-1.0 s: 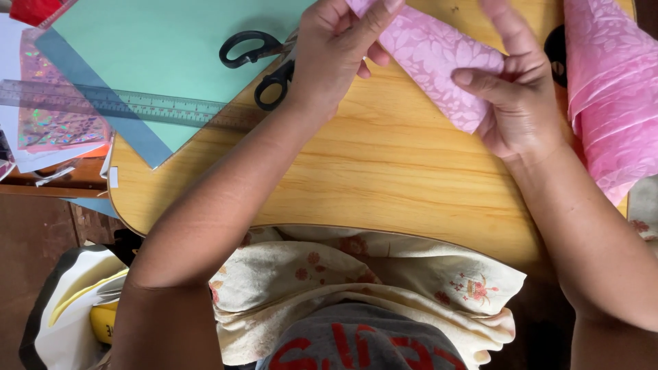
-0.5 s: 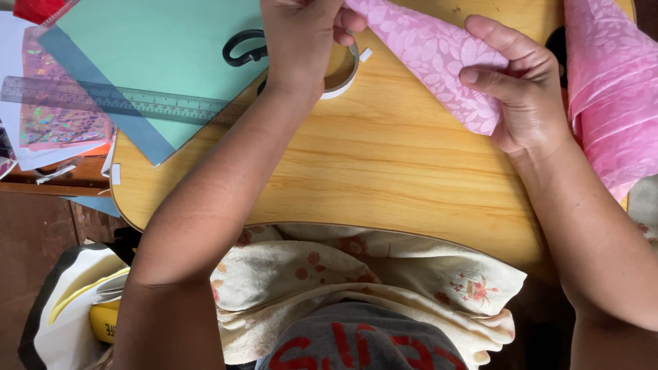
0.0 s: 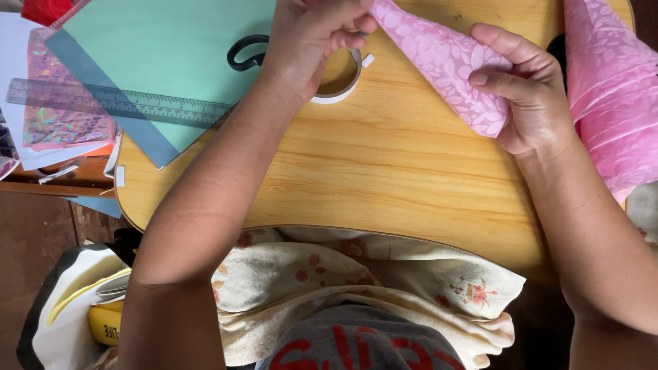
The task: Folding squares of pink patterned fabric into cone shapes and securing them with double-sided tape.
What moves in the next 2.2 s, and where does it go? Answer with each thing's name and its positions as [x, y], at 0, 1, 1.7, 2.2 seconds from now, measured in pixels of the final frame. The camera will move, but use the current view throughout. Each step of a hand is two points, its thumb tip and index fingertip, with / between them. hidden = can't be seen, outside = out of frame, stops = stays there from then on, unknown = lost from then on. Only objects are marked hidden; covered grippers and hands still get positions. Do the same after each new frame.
black-handled scissors: [257, 56] [257, 56] [283, 50] [255, 29]
left hand: [361, 0]/outside [406, 45]/[381, 11] [287, 71]/[283, 24] [252, 46]/[264, 14]
right hand: [477, 84]/[481, 31] [462, 74]/[481, 21] [503, 56]/[519, 20] [379, 62]/[377, 20]

